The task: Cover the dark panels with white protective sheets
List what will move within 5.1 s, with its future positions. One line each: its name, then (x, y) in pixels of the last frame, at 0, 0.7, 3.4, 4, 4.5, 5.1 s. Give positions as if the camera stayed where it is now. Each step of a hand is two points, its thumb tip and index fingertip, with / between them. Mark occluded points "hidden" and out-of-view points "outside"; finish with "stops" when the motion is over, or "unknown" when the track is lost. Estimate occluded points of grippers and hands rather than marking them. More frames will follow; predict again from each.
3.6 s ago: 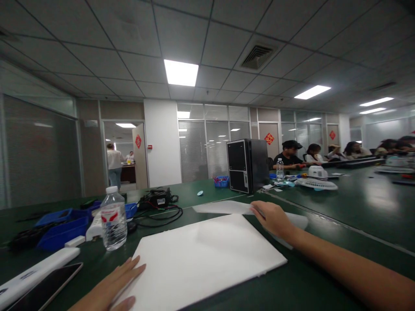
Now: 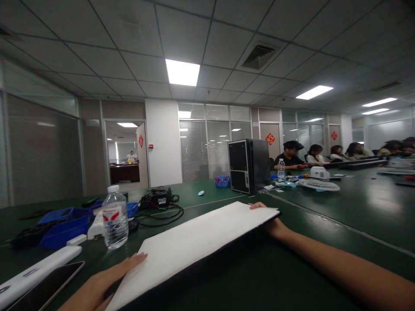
dark glossy panel: (198, 256) (184, 261) (191, 256) stops
translucent protective sheet: (195, 239) (188, 244) (327, 219) (327, 217) (297, 216) (217, 237)
opaque white sheet: (195, 241) (187, 246) hidden hidden hidden hidden
left hand: (122, 290)/(137, 258) (114, 298)/(138, 267) unknown
right hand: (255, 215)/(252, 211) (247, 234)/(239, 232) (251, 294)/(237, 289) (273, 212)/(271, 208) (255, 216)/(248, 212) (244, 227)/(240, 226)

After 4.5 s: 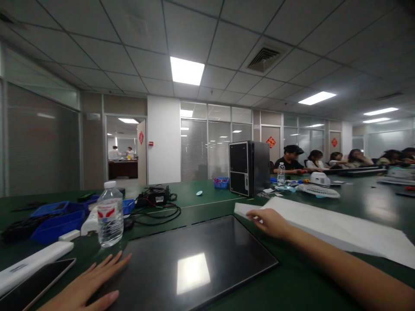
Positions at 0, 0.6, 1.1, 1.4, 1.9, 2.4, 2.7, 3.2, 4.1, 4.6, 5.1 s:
translucent protective sheet: (302, 223) (217, 243) (187, 254) (190, 257) (189, 261) (185, 265) (185, 265) (185, 265) (185, 265) (185, 265) hidden
translucent protective sheet: hidden (327, 223) (327, 223) (327, 223) (327, 223) (325, 225) (324, 226) (278, 229) (241, 243) (237, 245) (211, 256)
right hand: (255, 220)/(249, 216) (244, 232)/(239, 230) (244, 245)/(237, 241) (245, 241)/(237, 235) (243, 238)/(238, 238) unknown

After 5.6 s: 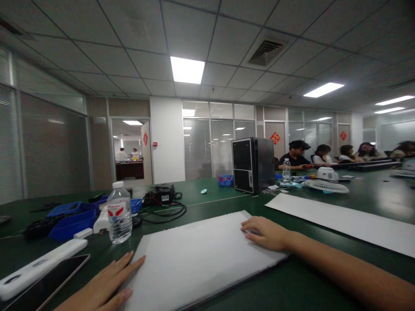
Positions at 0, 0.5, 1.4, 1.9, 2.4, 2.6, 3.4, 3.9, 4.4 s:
translucent protective sheet: (338, 219) (338, 219) (338, 219) (346, 223) (339, 222) (336, 222) (245, 233) (227, 243) (209, 248)
right hand: (247, 237)/(241, 232) (247, 239)/(239, 229) (252, 221)/(250, 224) (273, 212)/(270, 206) unknown

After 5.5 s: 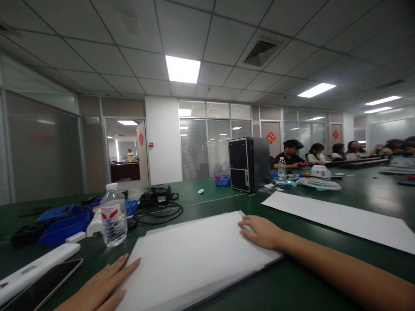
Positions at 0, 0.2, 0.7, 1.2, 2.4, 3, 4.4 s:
translucent protective sheet: (201, 253) (199, 254) (198, 254) (198, 255) (192, 259) (192, 259) hidden
opaque white sheet: (335, 218) (335, 218) (335, 218) (335, 218) (316, 221) (257, 225) (221, 251)
right hand: (241, 232)/(238, 226) (238, 236)/(235, 227) (240, 241)/(233, 228) (242, 241)/(234, 229) (265, 212)/(265, 214) (246, 220)/(248, 223) (253, 222)/(252, 224)

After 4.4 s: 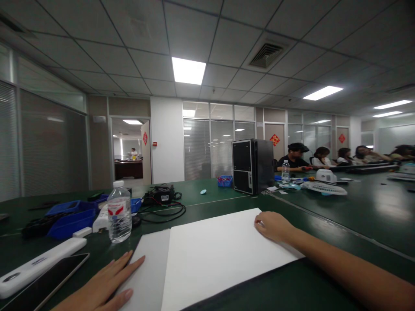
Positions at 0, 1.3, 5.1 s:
opaque white sheet: (227, 251) (206, 260) (196, 229)
left hand: (126, 286)/(136, 260) (128, 286)/(136, 259) (122, 263)/(135, 249)
right hand: (258, 224)/(257, 226) (245, 238)/(240, 236) (265, 216)/(261, 198)

